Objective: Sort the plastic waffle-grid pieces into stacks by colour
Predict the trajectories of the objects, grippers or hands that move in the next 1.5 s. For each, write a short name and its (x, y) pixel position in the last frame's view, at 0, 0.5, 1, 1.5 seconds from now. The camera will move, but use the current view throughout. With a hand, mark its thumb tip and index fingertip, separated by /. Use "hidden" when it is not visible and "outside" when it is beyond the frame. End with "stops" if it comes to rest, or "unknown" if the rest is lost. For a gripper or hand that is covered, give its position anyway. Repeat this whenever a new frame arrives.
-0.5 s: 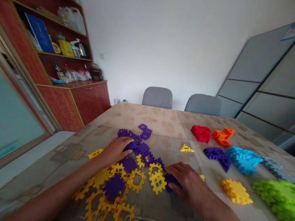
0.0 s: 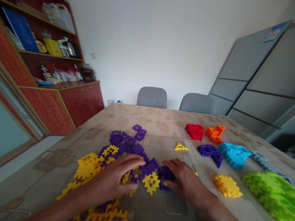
yellow four-pane window piece: (151, 183) (151, 183) (147, 200) (142, 205)
small grey waffle piece: hidden hidden (153, 181) (152, 173)
left hand: (133, 185)/(144, 165) (139, 193)/(136, 197) (145, 207)/(150, 202) (145, 193)/(143, 203)
right hand: (165, 184)/(162, 165) (160, 181)/(155, 178) (155, 191)/(149, 177) (155, 175)/(155, 175)

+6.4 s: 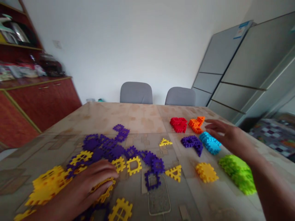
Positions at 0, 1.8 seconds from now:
left hand: (111, 182)/(120, 179) (90, 187)/(101, 179)

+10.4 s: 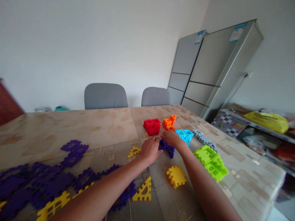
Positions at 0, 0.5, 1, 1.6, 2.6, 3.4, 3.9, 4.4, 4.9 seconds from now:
left hand: (163, 147)/(161, 140) (163, 147)/(161, 140) (163, 147)/(161, 140) (130, 153)/(138, 141) outside/(64, 204) outside outside outside outside

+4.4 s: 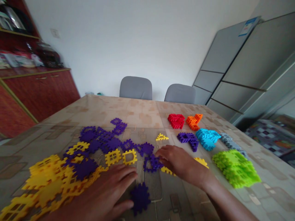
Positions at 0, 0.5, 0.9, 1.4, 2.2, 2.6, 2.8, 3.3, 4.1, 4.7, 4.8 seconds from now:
solid purple square piece: (147, 149) (147, 149) (151, 146) (137, 197) (135, 198) (135, 198) (135, 198) (135, 198) (135, 198) hidden hidden
solid purple square piece: hidden hidden hidden (112, 144) (112, 144) (112, 144) (112, 144) (117, 144) (139, 185) (136, 196) (135, 195)
left hand: (130, 204)/(140, 179) (136, 215)/(149, 188) (137, 220)/(149, 190) (119, 164)/(126, 157) (138, 212)/(149, 182) (94, 140)/(100, 137) (85, 140)/(91, 138) (86, 139)/(95, 133) (96, 152)/(100, 141) (94, 150)/(97, 137) (94, 150)/(98, 134)
right hand: (161, 160)/(158, 163) (151, 156)/(150, 146) (153, 148)/(148, 143) (145, 192)/(132, 188) (159, 154)/(154, 151) (138, 153)/(131, 151) (123, 151)/(111, 143) (124, 151)/(115, 143) (153, 197)/(132, 174) (143, 217)/(129, 187) (144, 214)/(130, 183)

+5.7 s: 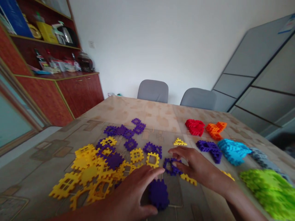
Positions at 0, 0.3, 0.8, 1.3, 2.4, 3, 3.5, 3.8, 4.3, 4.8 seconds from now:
solid purple square piece: hidden hidden hidden (103, 144) hidden (157, 179) (159, 192) stops
solid purple square piece: hidden hidden hidden hidden hidden (122, 129) (122, 129) (121, 129) (138, 134) (168, 171)
left hand: (150, 212)/(163, 170) outside/(166, 175) (109, 139)/(105, 145) (97, 145)/(106, 139) unknown
right hand: (174, 163)/(169, 158) (174, 165)/(169, 161) (170, 187)/(159, 169) (170, 188)/(160, 169) (168, 172)/(160, 159) (163, 200)/(156, 175) (164, 218)/(153, 183) (169, 211)/(153, 180) (175, 175)/(167, 158) (177, 169)/(170, 166)

